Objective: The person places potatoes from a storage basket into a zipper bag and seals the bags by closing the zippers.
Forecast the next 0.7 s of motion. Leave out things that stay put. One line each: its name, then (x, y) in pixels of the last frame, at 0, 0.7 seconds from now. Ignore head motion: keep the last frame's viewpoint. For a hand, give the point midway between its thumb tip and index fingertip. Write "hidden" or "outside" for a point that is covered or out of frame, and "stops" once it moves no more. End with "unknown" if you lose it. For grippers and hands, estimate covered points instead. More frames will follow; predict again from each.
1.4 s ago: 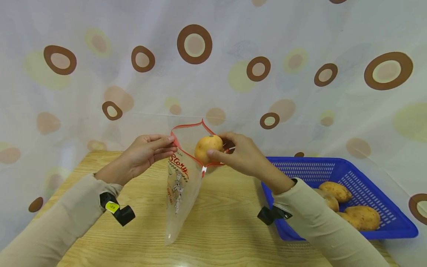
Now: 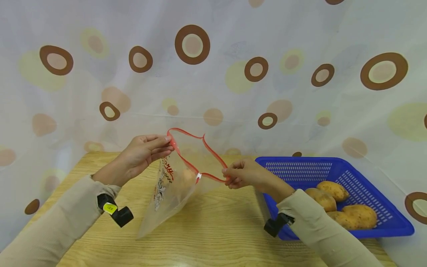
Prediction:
clear zipper bag with red seal: (181, 178) (191, 169)
left hand: (178, 139) (169, 133)
right hand: (227, 173) (225, 148)

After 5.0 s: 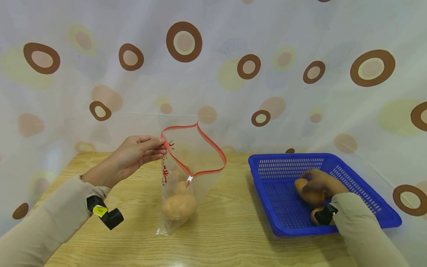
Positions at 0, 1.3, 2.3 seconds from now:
large oval potato: (309, 191) (253, 144) (205, 149)
right hand: (303, 183) (257, 132) (205, 139)

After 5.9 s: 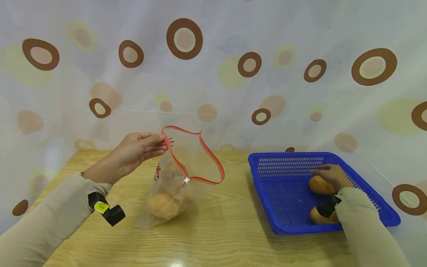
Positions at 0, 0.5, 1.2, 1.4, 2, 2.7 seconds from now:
small speckled potato: (322, 185) (321, 184) (318, 178) (317, 172) (293, 149) (253, 143)
right hand: (315, 168) (315, 177) (314, 169) (312, 164) (289, 142) (252, 137)

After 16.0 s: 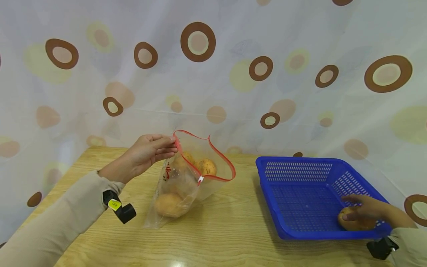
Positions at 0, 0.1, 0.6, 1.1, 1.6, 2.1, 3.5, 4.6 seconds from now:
large speckled potato: (356, 219) (356, 219) (348, 210) (340, 201) (306, 177) (266, 159) (206, 159) (218, 169)

